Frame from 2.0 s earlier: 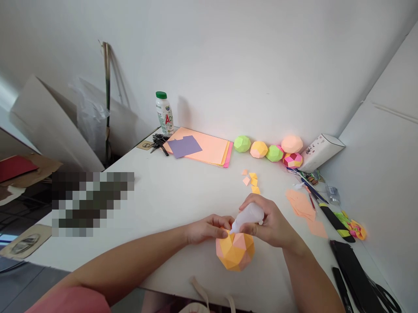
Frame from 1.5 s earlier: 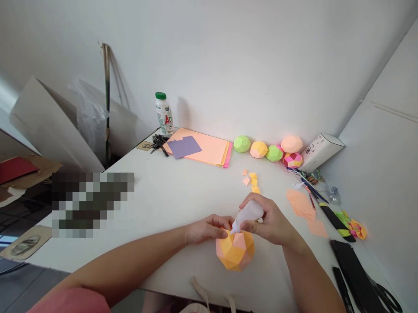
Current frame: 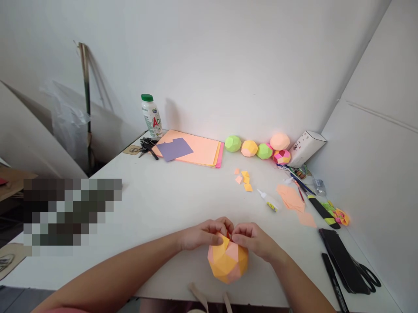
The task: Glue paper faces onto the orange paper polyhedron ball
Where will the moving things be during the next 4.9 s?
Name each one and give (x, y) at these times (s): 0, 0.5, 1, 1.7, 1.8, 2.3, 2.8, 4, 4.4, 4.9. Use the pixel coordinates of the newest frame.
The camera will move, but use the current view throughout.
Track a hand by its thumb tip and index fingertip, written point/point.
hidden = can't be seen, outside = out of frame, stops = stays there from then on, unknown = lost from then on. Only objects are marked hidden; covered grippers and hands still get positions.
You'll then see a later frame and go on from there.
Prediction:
orange and pink paper polyhedron ball: (228, 260) (228, 271) stops
left hand: (224, 243)/(222, 245) (224, 250)/(223, 251) (224, 248)/(224, 249) (224, 247)/(222, 247) (224, 247)/(223, 247) (223, 246)/(221, 248) (224, 246)/(221, 248) (222, 248)/(219, 247) stops
right hand: (233, 235)/(235, 242) (233, 255)/(230, 250) (232, 253)/(232, 245) (233, 249)/(232, 245) (232, 249)/(231, 245) (232, 249)/(230, 249) (232, 248)/(230, 249) (229, 246)/(229, 242) stops

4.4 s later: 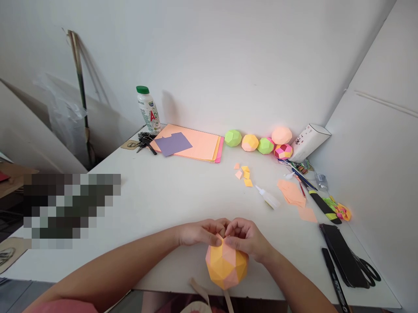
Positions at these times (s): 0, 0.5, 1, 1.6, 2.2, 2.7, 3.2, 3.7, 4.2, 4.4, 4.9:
orange and pink paper polyhedron ball: (227, 263) (226, 263) (226, 263) (228, 233) (226, 222) stops
left hand: (221, 247)/(221, 246) (220, 247)/(218, 244) (220, 247)/(218, 244) (220, 229)/(232, 209) (227, 244)/(230, 205) (225, 251)/(231, 211) (226, 240)/(235, 216) (228, 241)/(238, 218) stops
right hand: (226, 242)/(228, 237) (227, 243)/(230, 239) (226, 242)/(229, 239) (235, 228)/(238, 230) (233, 229)/(232, 228) (230, 233)/(239, 239) (231, 229)/(239, 241) (232, 230)/(235, 241) (232, 230)/(234, 241) (233, 229)/(233, 240) (234, 226)/(235, 237)

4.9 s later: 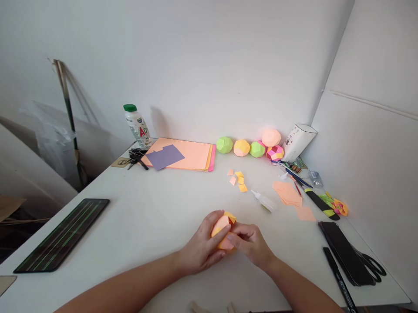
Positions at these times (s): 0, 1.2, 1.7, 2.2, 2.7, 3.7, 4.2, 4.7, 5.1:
left hand: (223, 251)/(231, 226) (222, 250)/(222, 214) (223, 247)/(219, 206) (222, 250)/(220, 207) (220, 248)/(220, 206) (219, 250)/(223, 211) (221, 255)/(224, 213) (222, 248)/(223, 212) (222, 251)/(223, 210)
right hand: (229, 235)/(230, 247) (231, 234)/(229, 245) (235, 224)/(237, 240) (236, 223)/(240, 240) (234, 226)/(238, 243) (234, 223)/(240, 239) (233, 228)/(238, 243) (236, 223)/(237, 232) (234, 224)/(230, 232)

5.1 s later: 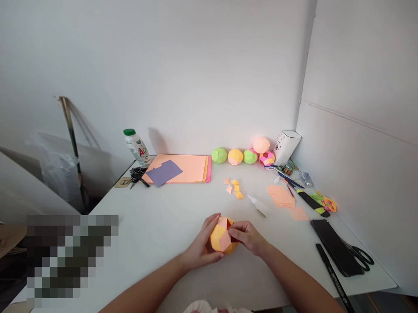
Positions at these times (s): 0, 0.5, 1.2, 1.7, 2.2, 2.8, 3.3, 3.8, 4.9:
orange and pink paper polyhedron ball: (223, 236) (226, 235) (220, 228) (223, 232) (225, 240) (226, 244) stops
small translucent glue bottle: (259, 206) (259, 206) (258, 203) (263, 197) (248, 202) (238, 213) stops
left hand: (221, 256)/(220, 217) (233, 257)/(224, 215) (223, 245)/(214, 211) (226, 249)/(217, 213) (224, 257)/(224, 219) (224, 260)/(229, 223) (222, 259)/(227, 223) stops
right hand: (230, 230)/(227, 237) (230, 230)/(234, 241) (259, 202)/(258, 197) (260, 201)/(263, 195) (250, 203)/(249, 194) (233, 216)/(236, 208) (234, 222)/(235, 210) stops

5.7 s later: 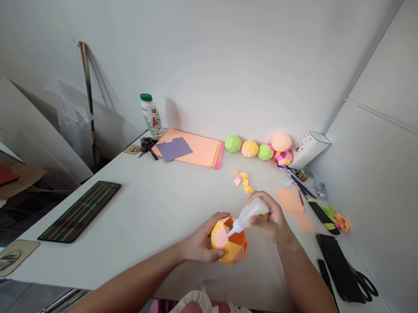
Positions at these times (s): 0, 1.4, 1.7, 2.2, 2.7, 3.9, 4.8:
small translucent glue bottle: (251, 214) (259, 195) (274, 212) (269, 212) stops
small yellow-orange folded paper face: (248, 190) (248, 190) (248, 190) (248, 190) (247, 200) (237, 231) (234, 232)
right hand: (249, 217)/(250, 208) (269, 187)/(263, 189) (272, 207)/(282, 217) (253, 197)/(253, 197) (249, 200)/(247, 204) (240, 228)/(240, 229) (237, 231)/(237, 234)

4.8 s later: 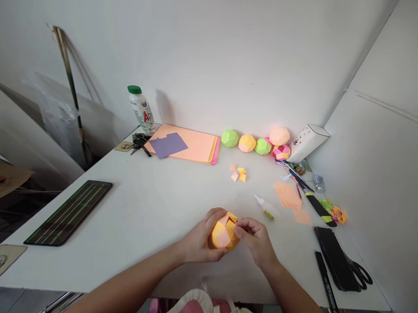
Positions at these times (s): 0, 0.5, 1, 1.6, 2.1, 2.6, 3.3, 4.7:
small yellow-orange folded paper face: (232, 229) (233, 231) (231, 235) (232, 234) (231, 235) (232, 237) (231, 237) (224, 237)
left hand: (225, 251)/(229, 214) (226, 258)/(231, 217) (223, 257)/(232, 219) (224, 257)/(232, 219) (223, 241)/(233, 218) (223, 244)/(232, 220) (222, 250)/(232, 220) (226, 246)/(225, 208)
right hand: (234, 227)/(234, 230) (234, 229)/(234, 232) (230, 237)/(231, 243) (227, 239)/(230, 247) (227, 240)/(227, 249) (227, 243)/(228, 249) (228, 240)/(227, 248) (235, 236)/(222, 250)

